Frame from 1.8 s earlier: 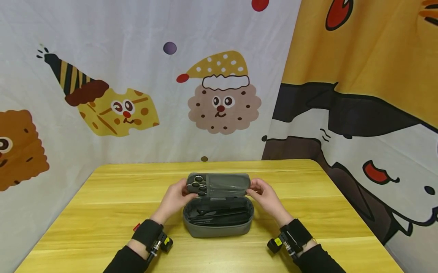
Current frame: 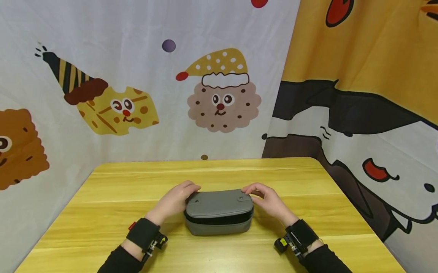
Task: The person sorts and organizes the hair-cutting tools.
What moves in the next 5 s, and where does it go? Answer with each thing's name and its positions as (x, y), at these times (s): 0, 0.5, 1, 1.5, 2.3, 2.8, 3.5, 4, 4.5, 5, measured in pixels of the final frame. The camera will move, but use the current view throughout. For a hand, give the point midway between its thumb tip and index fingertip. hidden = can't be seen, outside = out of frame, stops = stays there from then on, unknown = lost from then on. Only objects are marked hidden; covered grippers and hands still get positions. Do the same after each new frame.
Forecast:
gray zippered tool case: (219, 212) (220, 212) (220, 212) (220, 212) (221, 211) (219, 207) (213, 201) (211, 200) stops
left hand: (196, 194) (195, 196) (194, 195) (197, 208) (197, 216) (196, 206) (194, 190) (193, 182) stops
right hand: (249, 197) (249, 203) (249, 198) (248, 196) (247, 199) (247, 205) (240, 215) (232, 220) (238, 213) (237, 201)

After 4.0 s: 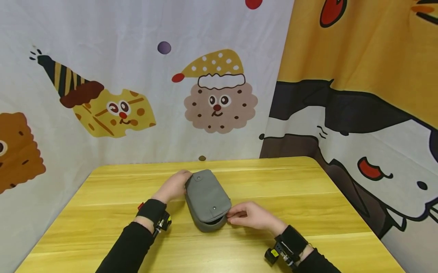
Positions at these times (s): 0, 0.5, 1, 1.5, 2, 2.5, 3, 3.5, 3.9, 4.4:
left hand: (191, 183) (191, 183) (190, 184) (191, 184) (191, 184) (191, 184) (191, 184) (189, 185) (195, 188) (202, 190)
right hand: (230, 220) (235, 213) (235, 201) (230, 204) (232, 208) (236, 205) stops

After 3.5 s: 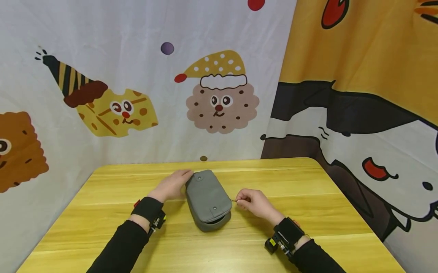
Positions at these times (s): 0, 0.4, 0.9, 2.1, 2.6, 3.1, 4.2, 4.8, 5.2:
left hand: (190, 185) (197, 188) (203, 190) (207, 192) (207, 191) (207, 192) (205, 192) (206, 193) (210, 194)
right hand: (238, 204) (238, 204) (238, 203) (238, 202) (238, 206) (237, 214) (237, 210) (242, 196) (245, 190)

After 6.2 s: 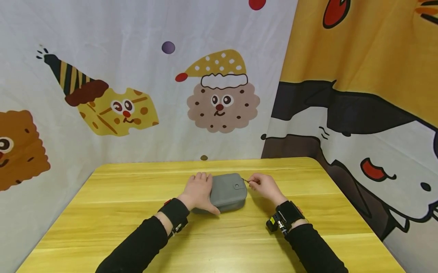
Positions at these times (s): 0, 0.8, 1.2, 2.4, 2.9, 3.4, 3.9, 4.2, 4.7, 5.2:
right hand: (250, 184) (250, 183) (250, 185) (255, 196) (255, 199) (254, 202) (254, 204) (252, 206) (253, 202) (253, 192)

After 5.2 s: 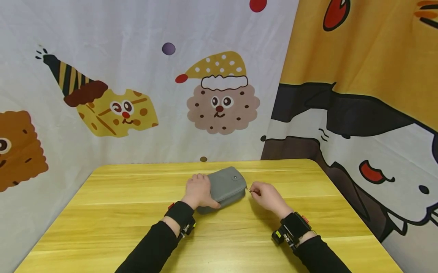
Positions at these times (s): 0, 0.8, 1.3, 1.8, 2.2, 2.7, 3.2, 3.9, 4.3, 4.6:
right hand: (253, 194) (252, 190) (251, 192) (249, 194) (249, 195) (247, 196) (245, 197) (239, 201) stops

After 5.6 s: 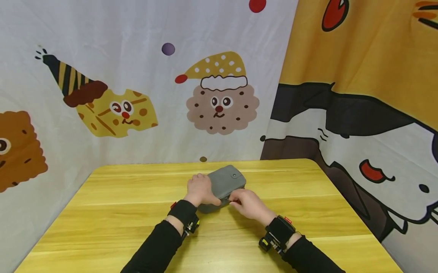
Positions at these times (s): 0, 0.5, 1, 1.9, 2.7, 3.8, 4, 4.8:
left hand: (214, 193) (214, 194) (214, 193) (216, 195) (215, 196) (212, 191) (207, 190) (201, 199)
right hand: (231, 205) (229, 206) (231, 205) (228, 194) (225, 193) (223, 190) stops

